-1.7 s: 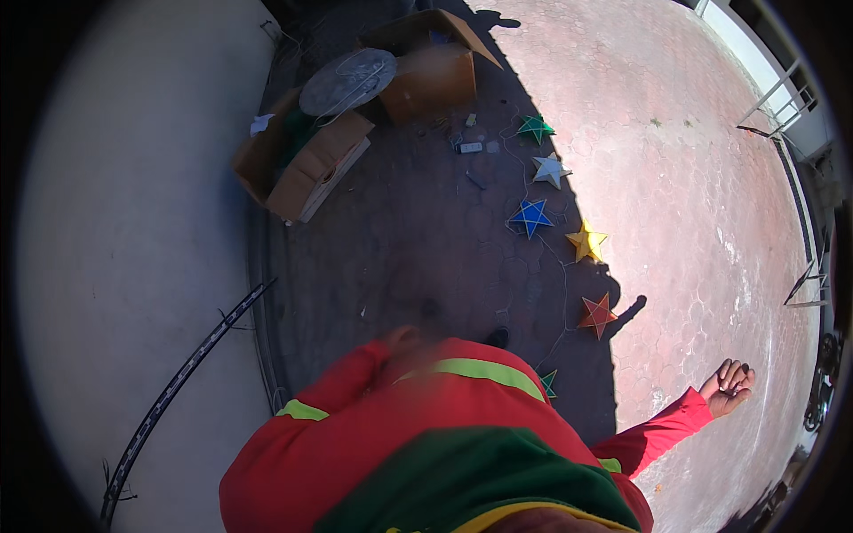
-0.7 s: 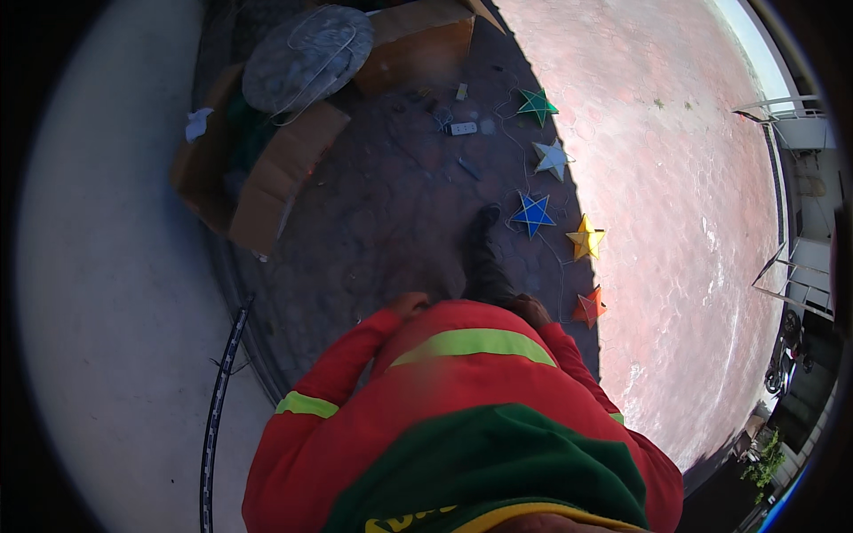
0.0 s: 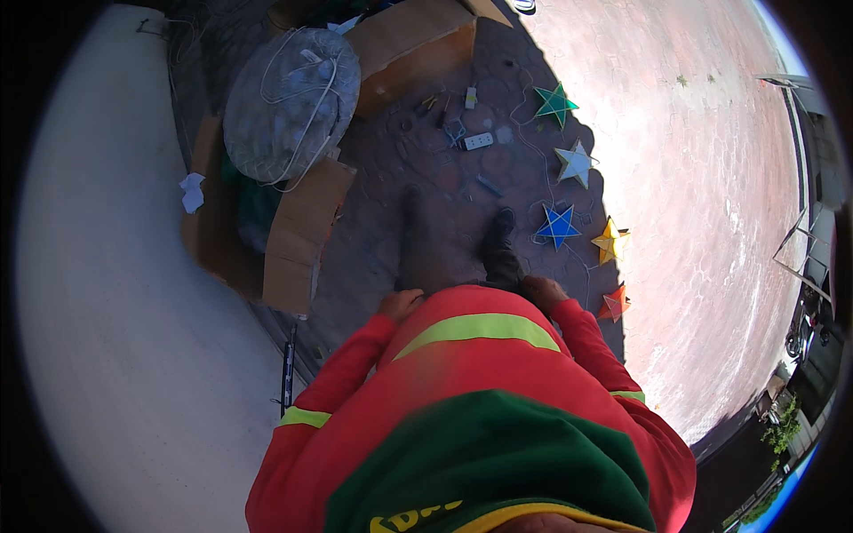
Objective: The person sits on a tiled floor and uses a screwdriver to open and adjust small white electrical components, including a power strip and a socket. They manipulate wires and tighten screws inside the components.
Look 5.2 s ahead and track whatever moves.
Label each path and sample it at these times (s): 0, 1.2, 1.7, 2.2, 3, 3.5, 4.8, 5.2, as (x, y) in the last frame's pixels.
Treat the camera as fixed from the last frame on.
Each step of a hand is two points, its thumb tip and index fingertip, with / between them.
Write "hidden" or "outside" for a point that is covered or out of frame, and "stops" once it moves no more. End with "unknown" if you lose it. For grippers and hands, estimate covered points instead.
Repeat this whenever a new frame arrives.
white electrical cable: (315, 113) (316, 111) (332, 92) (353, 71) (384, 109) (389, 107) (397, 115) (399, 115)
left hand: (425, 299)/(421, 298) (341, 124)/(332, 117) unknown
right hand: (524, 291)/(523, 285) (495, 194)/(498, 196) (492, 87)/(495, 87) (508, 107)/(513, 107) (478, 128)/(476, 128) (470, 137)/(474, 133) (483, 138)/(482, 137) (483, 139)/(486, 138)

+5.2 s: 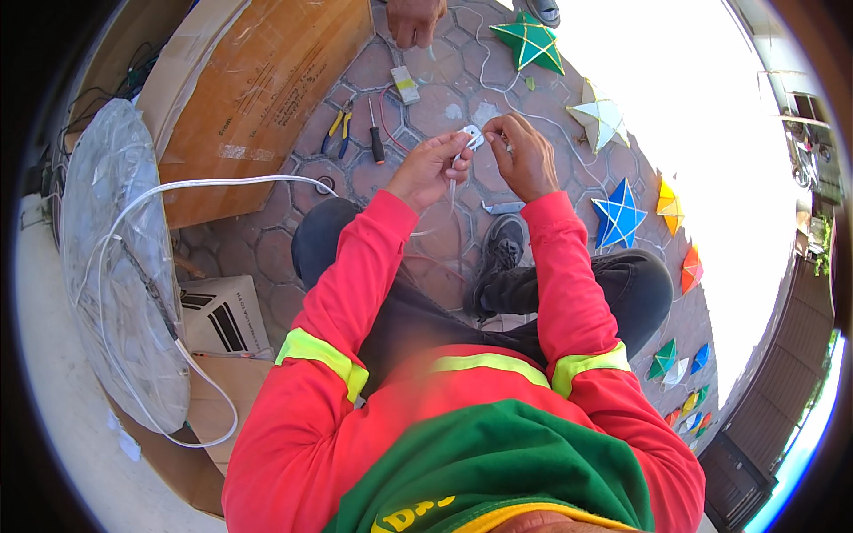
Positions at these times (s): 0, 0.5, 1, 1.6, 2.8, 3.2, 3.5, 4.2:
white electrical cable: (283, 177) (290, 172) (283, 142) (271, 164) (277, 166) (259, 202) (271, 198) (256, 187)
small white plug: (513, 145) (511, 145) (556, 148) (506, 160) (511, 151) (502, 166) (476, 161) (440, 166)
left hand: (461, 133)/(468, 138) (463, 136)/(474, 140) (464, 158)/(464, 152) (468, 157)/(463, 151) (465, 157)/(464, 148) (451, 143)/(451, 146) (467, 148)/(468, 147) (449, 164)/(443, 156)
right hand: (492, 136)/(495, 131) (486, 142)/(483, 138) (526, 136)/(523, 131) (482, 154)/(486, 149) (488, 141)/(489, 140) (499, 146)/(493, 140) (485, 153)/(479, 143) (453, 199)/(447, 190)

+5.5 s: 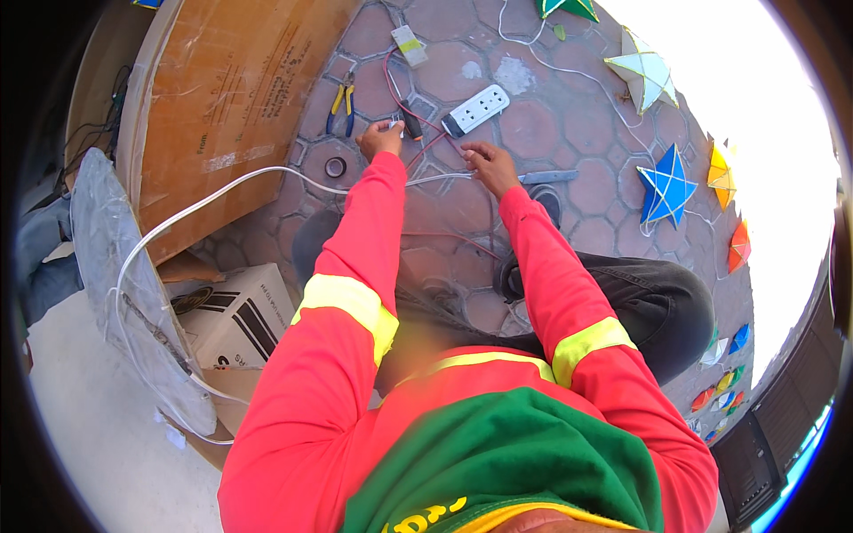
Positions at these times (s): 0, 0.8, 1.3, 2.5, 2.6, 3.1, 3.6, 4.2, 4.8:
white electrical cable: (273, 168) (275, 189) stops
small white plug: (396, 127) (455, 178) hidden hidden hidden (455, 67) (419, 55) (411, 66) (405, 66)
black and orange screwdriver: (407, 115) (443, 154) (465, 159) (495, 115) (501, 110) (524, 111) (517, 119) (507, 148) (509, 148)
left hand: (403, 122)/(392, 125) (458, 186)/(449, 176) (448, 198)/(448, 193) (462, 216)/(463, 206) (471, 205)/(472, 198) (439, 77)/(441, 58) (409, 73)/(409, 39) (401, 74)/(406, 39) (397, 78)/(400, 38)
right hand: (468, 153)/(463, 147) (448, 163)/(442, 160) (475, 163)/(467, 163) (488, 119)/(488, 120) (495, 112)/(493, 114) (539, 116)/(526, 116) (553, 140)/(555, 106) (550, 151)/(545, 103) (562, 155)/(550, 122)

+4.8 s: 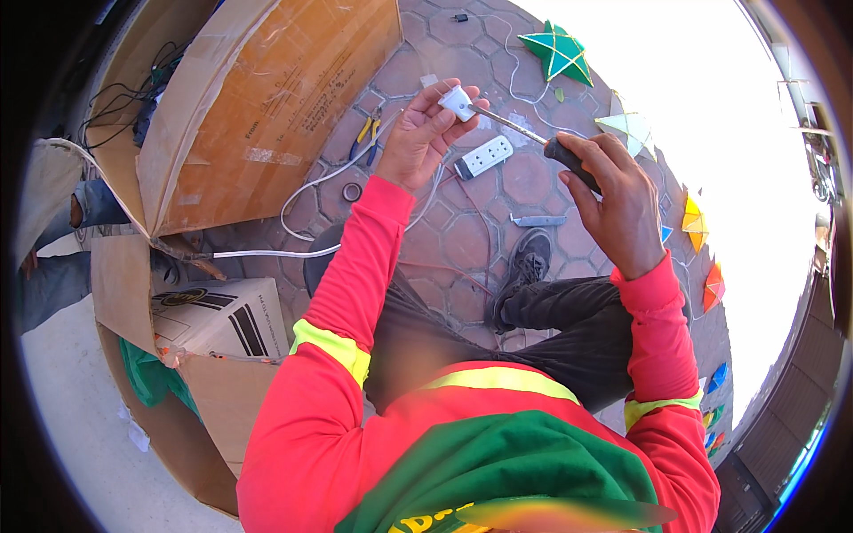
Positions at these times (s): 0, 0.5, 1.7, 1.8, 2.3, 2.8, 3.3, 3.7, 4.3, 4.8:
small white plug: (457, 103) (463, 107) (472, 128) (472, 123) (473, 120) (472, 128) (473, 123) (478, 124) (501, 142) (508, 146)
black and orange screwdriver: (554, 149) (555, 154) (558, 169) (560, 162) (562, 159) (550, 167) (560, 157) (564, 126) (573, 126) (578, 133)
left hand: (451, 110)/(455, 80) (460, 117)/(463, 85) (469, 133)/(476, 110) (468, 129)/(476, 104) (469, 130)/(473, 102) (471, 134)/(476, 112) (470, 128)/(476, 105) (473, 126)/(480, 108) (495, 141)/(502, 125) (500, 144)/(509, 130)
right hand: (571, 176)/(566, 150) (571, 180)/(565, 149) (570, 182)/(563, 157) (573, 174)/(566, 150) (578, 164)/(567, 152) (566, 183)/(558, 161) (578, 175)/(575, 149) (596, 140)/(607, 109) (615, 132)/(636, 85) (620, 128)/(642, 85)

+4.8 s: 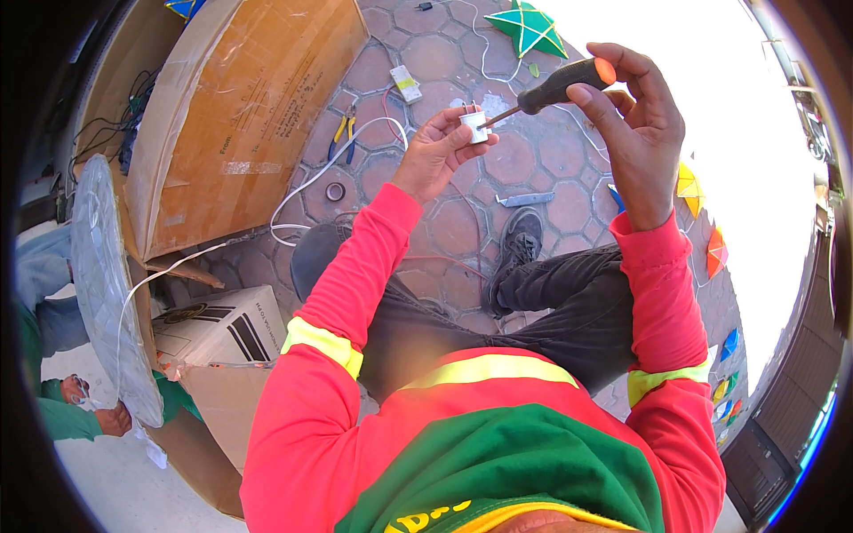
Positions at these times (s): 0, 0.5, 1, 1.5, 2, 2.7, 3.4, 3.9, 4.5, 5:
black and orange screwdriver: (533, 100) (530, 97) (532, 94) (538, 98) (543, 98) (540, 95) (548, 91) (545, 95) stops

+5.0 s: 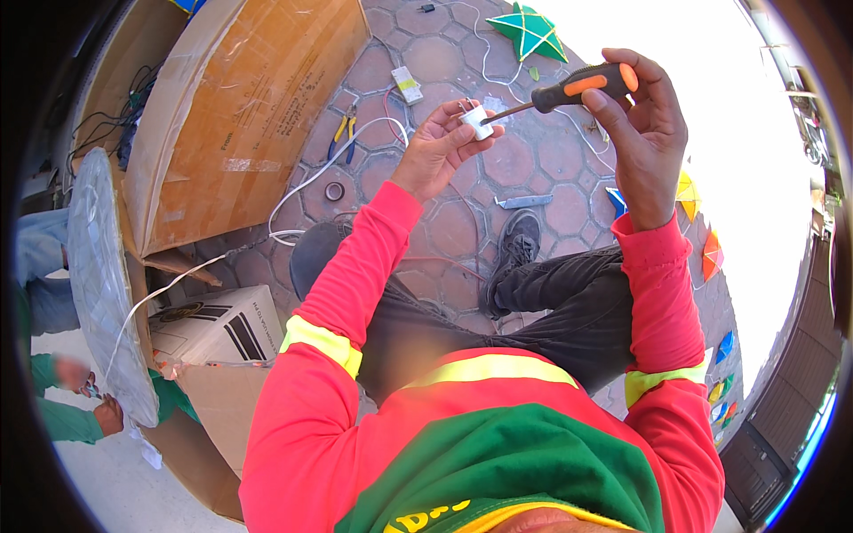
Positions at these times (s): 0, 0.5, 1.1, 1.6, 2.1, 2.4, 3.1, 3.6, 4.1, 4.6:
right hand: (587, 95)/(608, 55) (586, 96)/(606, 51) (580, 97)/(591, 59) (588, 90)/(600, 42) (591, 84)/(605, 42) (590, 85)/(606, 43) (598, 85)/(614, 44) (593, 87)/(604, 43) (593, 88)/(613, 40) (589, 84)/(603, 38)

